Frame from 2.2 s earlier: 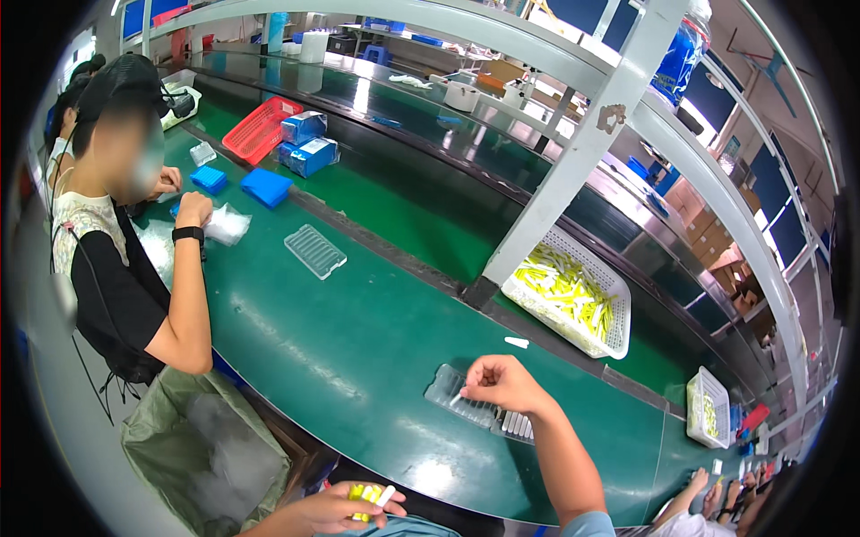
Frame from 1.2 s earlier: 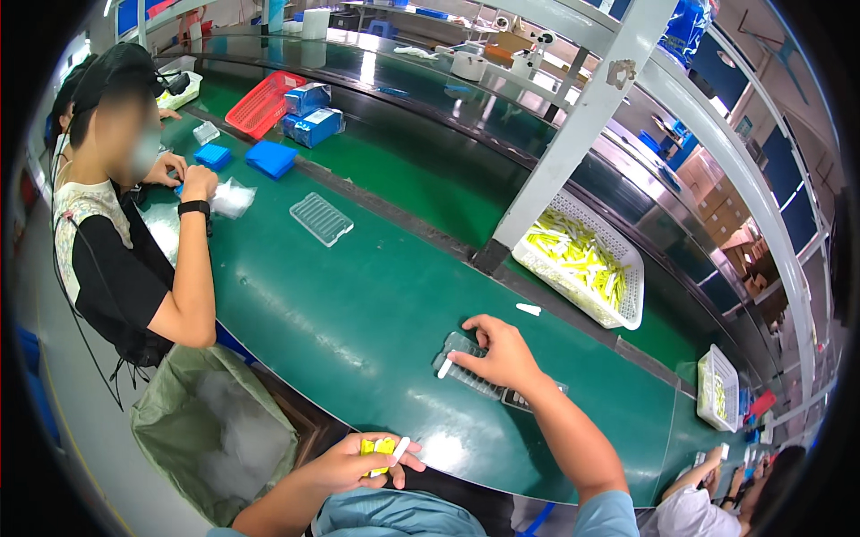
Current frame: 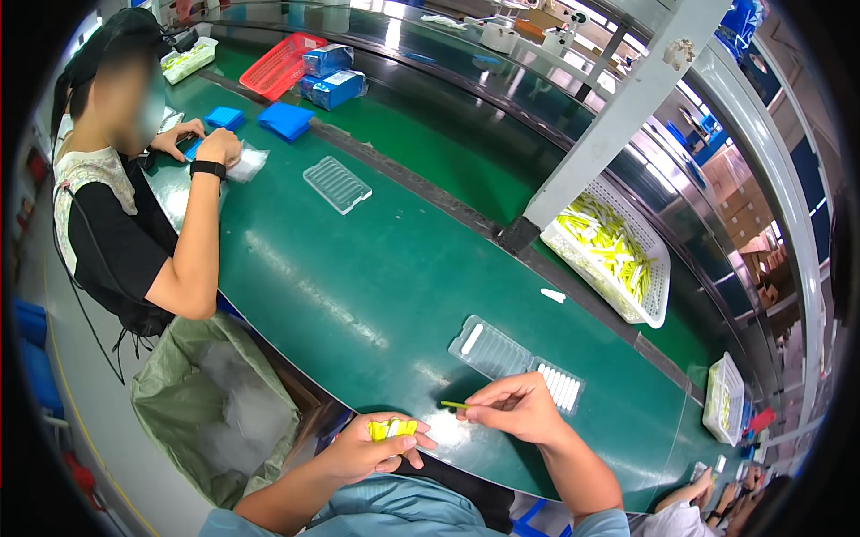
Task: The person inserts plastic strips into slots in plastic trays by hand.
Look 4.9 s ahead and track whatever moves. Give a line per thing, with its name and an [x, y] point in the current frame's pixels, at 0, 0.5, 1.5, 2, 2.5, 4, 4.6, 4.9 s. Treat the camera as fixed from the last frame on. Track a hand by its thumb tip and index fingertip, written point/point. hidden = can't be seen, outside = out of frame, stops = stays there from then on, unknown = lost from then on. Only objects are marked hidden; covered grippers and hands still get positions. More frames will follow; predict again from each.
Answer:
bunch of yellow and white plastic strips: [392, 430] [397, 439] [401, 445] [400, 440] [409, 443] [406, 437] [386, 434] [401, 438]
white and yellow plastic strip: [456, 404] [484, 353] [480, 344] stops
white and yellow plastic strip: hidden hidden [430, 436] [496, 350] stops
white and yellow plastic strip: hidden hidden hidden hidden [444, 442] [500, 354] stops
white and yellow plastic strip: hidden hidden hidden hidden hidden [466, 412] [498, 337] [499, 357]
left hand: [409, 440]/[424, 430] [413, 452]/[428, 438] [418, 458]/[434, 445] [419, 456]/[430, 437] [422, 453]/[436, 441] [424, 449]/[439, 422] [406, 449]/[416, 421] [417, 449]/[431, 421]
right hand: [474, 413]/[467, 401] [504, 364]/[500, 355] [441, 429]/[440, 416] [486, 379]/[492, 361] [455, 434]/[455, 418] [478, 411]/[473, 406] [495, 372]/[498, 360] [485, 398]/[484, 379]

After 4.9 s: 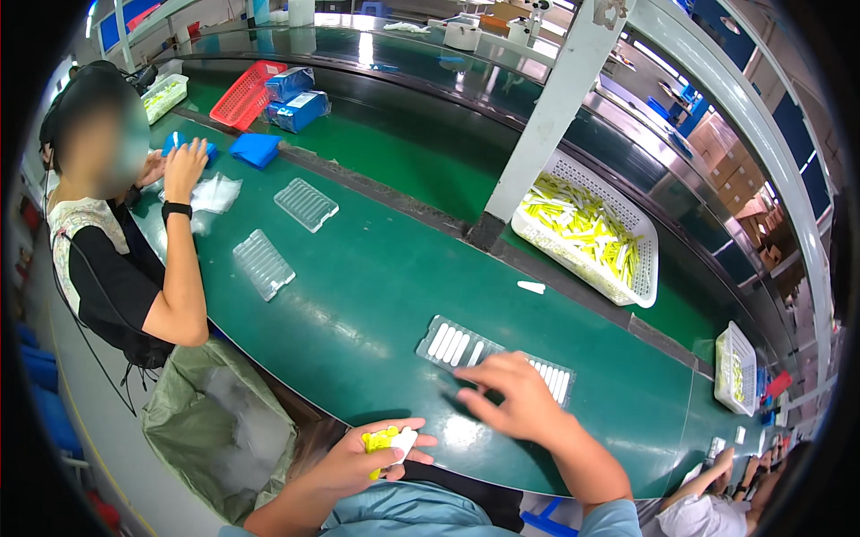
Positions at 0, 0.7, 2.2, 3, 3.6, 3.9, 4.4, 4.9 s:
bunch of yellow and white plastic strips: [388, 443] [394, 445] [400, 435] [412, 433] [406, 429] [411, 436] [408, 427] [404, 427]
white and yellow plastic strip: hidden [424, 443] hidden [489, 376] [461, 389] [476, 365] stops
left hand: [404, 453]/[419, 424] [414, 453]/[428, 438] [409, 435]/[427, 428] [423, 434]/[441, 430] [417, 429]/[434, 423] [424, 434]/[441, 428] [422, 433]/[436, 427] [418, 433]/[428, 426]
right hand: [466, 398]/[462, 379] [451, 442]/[435, 432] [471, 351]/[465, 330] [491, 371]/[495, 367] [472, 410]/[475, 378] [452, 427]/[452, 406] [469, 407]/[477, 389] [477, 391]/[482, 365]

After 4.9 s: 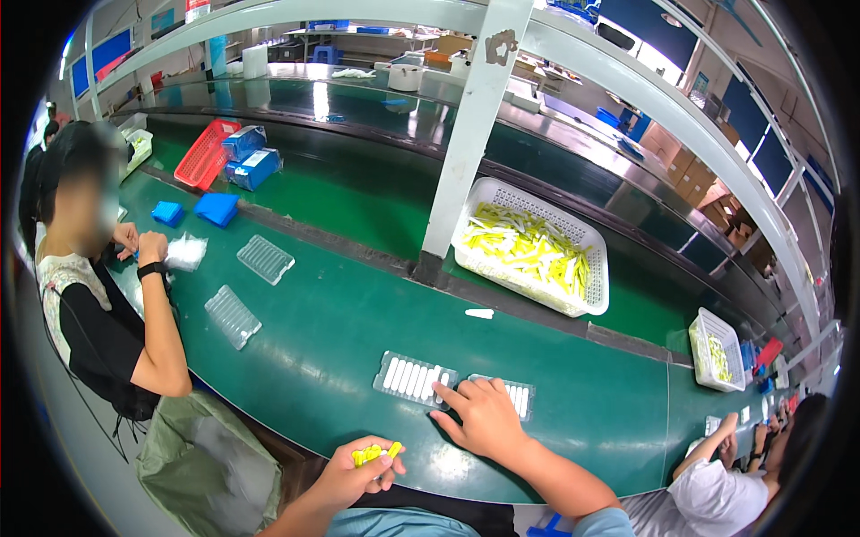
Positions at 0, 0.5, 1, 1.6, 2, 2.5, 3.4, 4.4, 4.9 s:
bunch of yellow and white plastic strips: [375, 454] [367, 454] [246, 376] [257, 413] hidden hidden hidden [435, 365] [428, 385]
clear slotted plastic tray: [414, 380] [414, 380] [414, 380] [297, 334] [209, 286] stops
clear slotted plastic tray: [509, 397] [509, 397] [497, 395] [365, 365] [259, 308] stops
clear slotted plastic tray: [265, 259] [265, 259] [265, 259] [265, 259] [265, 259] [304, 260] [508, 397] [561, 428] [559, 419]
clear slotted plastic tray: [232, 317] [232, 317] [232, 317] [246, 376] [327, 393] [329, 387] [460, 384] [482, 417] [478, 418]
white and yellow plastic strip: hidden hidden hidden hidden hidden hidden hidden [451, 368] [463, 390]
left hand: [389, 458]/[398, 451] [379, 460]/[388, 453] [263, 371]/[257, 356] [272, 410]/[260, 388] [350, 418]/[346, 410] [351, 417]/[351, 404] [460, 423]/[454, 393] [448, 381]/[464, 372] [451, 401]/[462, 397]
right hand: [439, 414]/[441, 391] [445, 417]/[447, 383] [506, 423]/[521, 378] [371, 396]/[383, 354] [267, 291]/[273, 256] [307, 283]/[325, 269] [527, 436]/[530, 403] [501, 446]/[509, 414] [481, 390]/[482, 387]

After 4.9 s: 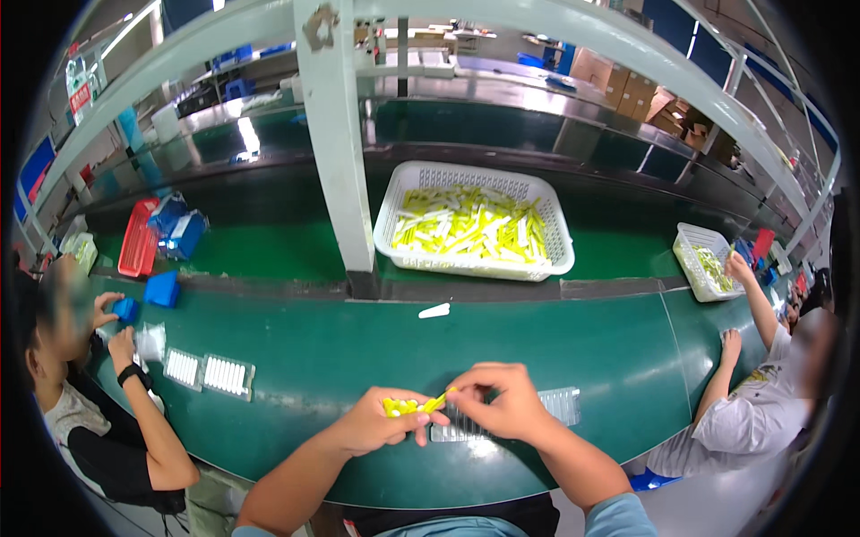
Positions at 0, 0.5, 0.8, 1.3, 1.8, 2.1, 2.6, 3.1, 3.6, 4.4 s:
bunch of yellow and white plastic strips: [402, 407] [392, 393] [389, 389] [398, 399] [410, 408] [393, 398] [402, 405] [410, 410] [395, 402] [402, 407]
white and yellow plastic strip: [439, 400] [450, 420] [445, 420] stops
white and yellow plastic strip: hidden hidden hidden [464, 405] [451, 421] stops
white and yellow plastic strip: hidden hidden hidden [426, 394] [439, 405] [473, 401] [460, 412] [460, 417] stops
white and yellow plastic strip: hidden hidden hidden hidden hidden hidden hidden [435, 407] [472, 418] [469, 417]
left hand: [430, 416]/[442, 407] [413, 401]/[419, 391] [405, 400]/[416, 388] [419, 408]/[429, 402] [428, 414]/[441, 409] [421, 408]/[430, 399] [418, 415]/[431, 401] [427, 423]/[437, 414] [412, 412]/[428, 395] [416, 414]/[431, 402]
right hand: [456, 397]/[456, 393] [451, 427]/[446, 413] [450, 421]/[442, 385] [474, 404]/[473, 398] [459, 408]/[455, 387] [479, 396]/[476, 391] [465, 416]/[458, 383] [457, 417]/[454, 384] [473, 424]/[474, 414] [474, 413]/[464, 383]

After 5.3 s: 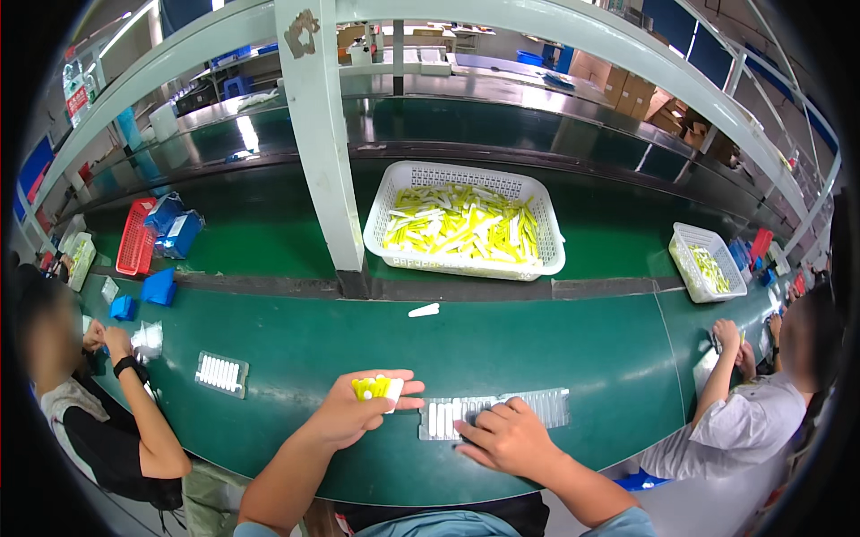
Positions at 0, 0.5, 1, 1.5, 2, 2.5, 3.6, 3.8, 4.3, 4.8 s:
bunch of yellow and white plastic strips: [376, 389] [383, 457] [387, 475] [395, 478] [423, 480] [413, 478] [402, 474] [402, 473] [417, 489] [409, 481]
white and yellow plastic strip: hidden hidden hidden hidden [447, 479] [449, 469] [431, 467] [432, 467] [448, 480] [468, 459]
left hand: [395, 407]/[409, 379] [406, 467]/[403, 424] [408, 483]/[404, 442] [415, 485]/[410, 443] [448, 487]/[444, 444] [439, 480]/[446, 473] [424, 476]/[425, 474] [426, 475]/[428, 473] [443, 490]/[446, 487] [433, 489]/[441, 476]
right hand: [466, 444]/[466, 430] [465, 445]/[460, 418] [479, 456]/[470, 417] [487, 451]/[475, 421] [459, 482]/[449, 471] [473, 457]/[455, 442] [465, 422]/[469, 386] [465, 427]/[466, 393] [459, 479]/[455, 473] [480, 459]/[479, 455]

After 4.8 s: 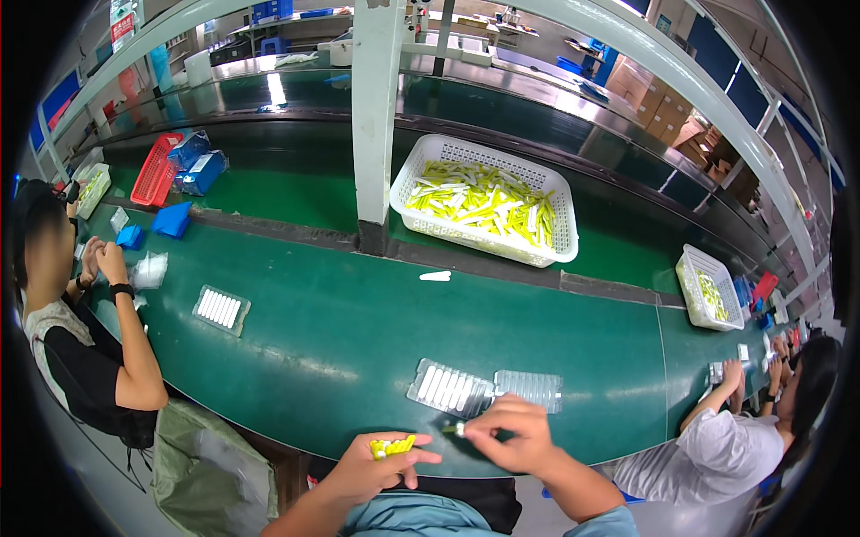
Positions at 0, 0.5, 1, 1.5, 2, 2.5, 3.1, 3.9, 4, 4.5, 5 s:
bunch of yellow and white plastic strips: [392, 446] [385, 454] [386, 461] [391, 460] [415, 464] [415, 458] [435, 470] [420, 459] [421, 460] stops
white and yellow plastic strip: [457, 430] [472, 410] [485, 407] [479, 401] hidden hidden hidden hidden hidden hidden hidden
white and yellow plastic strip: hidden hidden hidden hidden [467, 443] [505, 389] stops
white and yellow plastic strip: hidden hidden hidden hidden hidden hidden [461, 459] [513, 389] stops
white and yellow plastic strip: hidden hidden hidden hidden hidden hidden hidden [437, 453] [438, 456] [520, 409] [523, 391]
left hand: [416, 457]/[426, 446] [401, 457]/[420, 444] [406, 463]/[425, 454] [403, 472]/[427, 448] [433, 472]/[452, 463] [432, 462]/[446, 451] [453, 473]/[468, 465] [431, 467]/[452, 450] [433, 468]/[454, 451] [443, 464]/[458, 451] [443, 470]/[463, 449]
right hand: [469, 432]/[469, 427] [474, 426]/[476, 413] [498, 400]/[493, 399] [485, 401]/[477, 364] [478, 445]/[480, 438] [503, 423]/[507, 404] [472, 462]/[471, 450] [516, 400]/[511, 349] [512, 399]/[510, 357] [527, 399]/[527, 396] [520, 395]/[519, 369]

